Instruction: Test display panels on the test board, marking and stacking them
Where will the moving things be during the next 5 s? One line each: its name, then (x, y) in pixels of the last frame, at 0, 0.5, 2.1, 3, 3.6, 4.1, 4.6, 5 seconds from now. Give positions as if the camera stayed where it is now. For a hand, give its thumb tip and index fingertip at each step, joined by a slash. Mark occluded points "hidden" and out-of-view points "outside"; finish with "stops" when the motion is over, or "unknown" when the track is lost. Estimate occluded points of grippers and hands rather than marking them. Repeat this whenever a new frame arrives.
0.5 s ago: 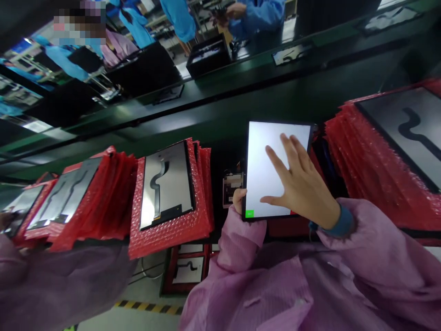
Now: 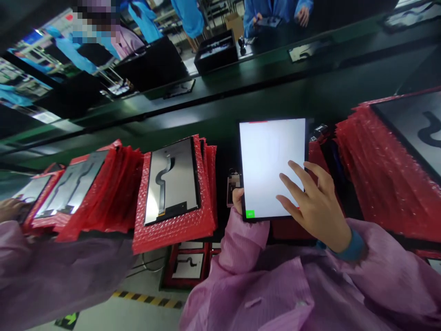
display panel with black ribbon cable: (274, 169) (278, 170) (276, 170) (271, 165) (275, 163) (278, 167) (297, 177) (296, 178)
clear protective film: (274, 169) (278, 170) (284, 159) hidden hidden hidden hidden hidden
left hand: (240, 183)/(264, 169) (235, 183)/(261, 172) (247, 182)/(262, 176) (234, 177)/(257, 167) (235, 179)/(258, 170) (252, 181)/(270, 178) (285, 180)/(288, 168) (259, 201)/(255, 190)
right hand: (278, 200)/(277, 180) (331, 121)/(328, 114) (294, 116)/(295, 131) unknown

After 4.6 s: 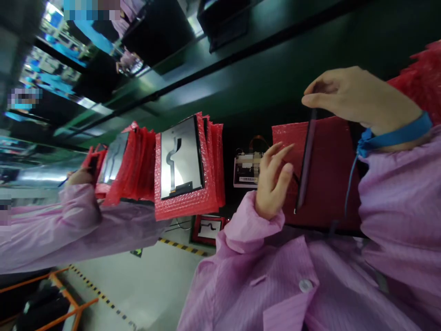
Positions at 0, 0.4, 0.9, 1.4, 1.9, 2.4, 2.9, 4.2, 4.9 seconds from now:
display panel with black ribbon cable: (306, 160) (307, 161) (311, 160) (349, 158) (318, 169) (315, 165) stops
left hand: (289, 164)/(296, 148) (265, 183)/(262, 171) (264, 183)/(263, 170) (285, 196)/(279, 170) (274, 178)/(281, 172) (273, 149)/(274, 146) (267, 158)/(272, 157) (270, 159)/(269, 166) (263, 160)/(259, 145)
right hand: (302, 98)/(304, 103) (301, 99)/(305, 100) (306, 97)/(312, 83) (379, 115)/(382, 103) (320, 131)/(326, 131) (282, 156)/(288, 157) (274, 162)/(276, 166) (275, 161)/(276, 166) (334, 119)/(333, 119)

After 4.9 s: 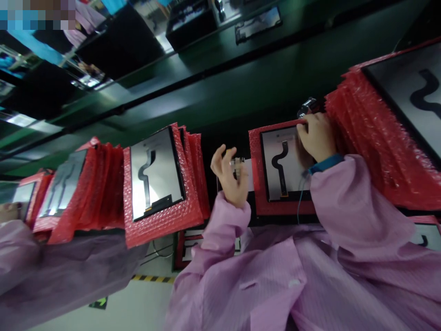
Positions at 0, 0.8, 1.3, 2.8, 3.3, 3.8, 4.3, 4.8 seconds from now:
display panel with black ribbon cable: (287, 163) (290, 162) (298, 157) hidden (147, 176) stops
red bubble-wrap sleeve: (285, 169) (287, 168) (293, 162) hidden (150, 184) (146, 186) stops
left hand: (242, 163)/(237, 149) (277, 197)/(279, 183) (274, 191)/(250, 170) unknown
right hand: (298, 123)/(297, 124) (311, 122)/(305, 119) (333, 105)/(327, 106) (274, 147)/(270, 148) (275, 147)/(270, 147) (307, 117)/(308, 96) (297, 134)/(297, 115) (426, 185)/outside

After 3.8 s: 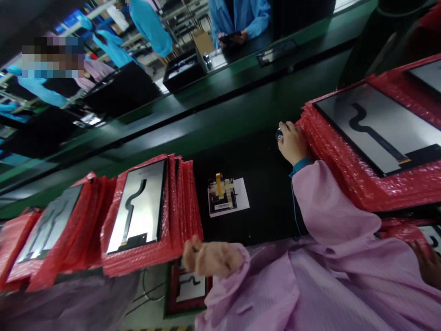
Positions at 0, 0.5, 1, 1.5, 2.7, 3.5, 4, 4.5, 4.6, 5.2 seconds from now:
display panel with black ribbon cable: (376, 128) (376, 128) (376, 128) (370, 149) (274, 184) (268, 185) stops
red bubble-wrap sleeve: (374, 136) (374, 136) (374, 136) (373, 158) (274, 191) (268, 192) stops
orange test-board flex cable: (219, 185) (219, 185) (219, 185) (219, 185) (219, 185) (218, 185) (222, 173) (222, 176) (220, 176) (214, 180)
left hand: (232, 231)/(215, 225) (263, 213)/(264, 202) (284, 217)/(290, 210) (356, 177)/(343, 170) (262, 212)/(245, 196) (220, 198)/(221, 186) (223, 173)/(224, 169) (225, 172)/(225, 174) (225, 173)/(226, 176) (230, 179)/(233, 182)
right hand: (282, 141)/(280, 124) (274, 156)/(273, 140) (373, 191)/(382, 177) (343, 212)/(338, 207) (297, 208)/(297, 189) (265, 189)/(259, 174) (256, 190)/(255, 168) (255, 190)/(248, 174) (254, 189)/(246, 175) (249, 173)/(248, 186)

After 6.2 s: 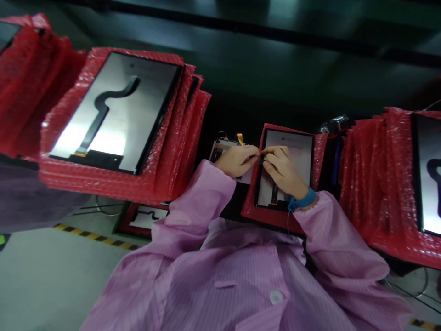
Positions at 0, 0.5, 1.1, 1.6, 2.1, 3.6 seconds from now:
orange test-board flex cable: (242, 141) (241, 141) (241, 141) (241, 139) (241, 139) (250, 146)
blue marker pen: (337, 162) (337, 162) (337, 162) (337, 162) (337, 162) (321, 224)
left hand: (255, 158)/(254, 163) (256, 159)/(255, 164) (257, 160)/(254, 164) (258, 159)/(258, 162) (258, 161)/(256, 164) (311, 242)/(288, 244)
right hand: (263, 161)/(262, 167) (263, 161)/(261, 167) (263, 162)/(262, 168) (262, 163)/(259, 167) (261, 164)/(258, 167) (313, 219)/(305, 232)

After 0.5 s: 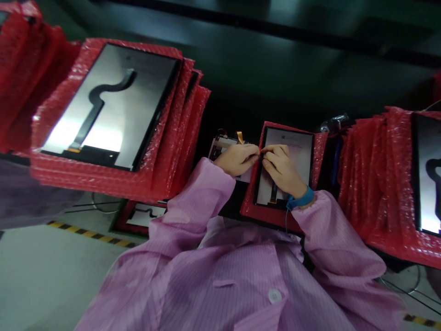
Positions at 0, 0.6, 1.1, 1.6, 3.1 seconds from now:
orange test-board flex cable: (241, 139) (241, 138) (241, 137) (241, 136) (250, 144)
blue marker pen: (338, 161) (338, 161) (338, 161) (338, 161) (320, 223)
left hand: (255, 157)/(255, 162) (257, 159)/(254, 162) (258, 158)/(258, 161) (258, 160)/(256, 162) (311, 241)/(287, 242)
right hand: (263, 159)/(261, 165) (262, 160)/(261, 166) (262, 162)/(259, 165) (261, 162)/(258, 165) (312, 218)/(304, 230)

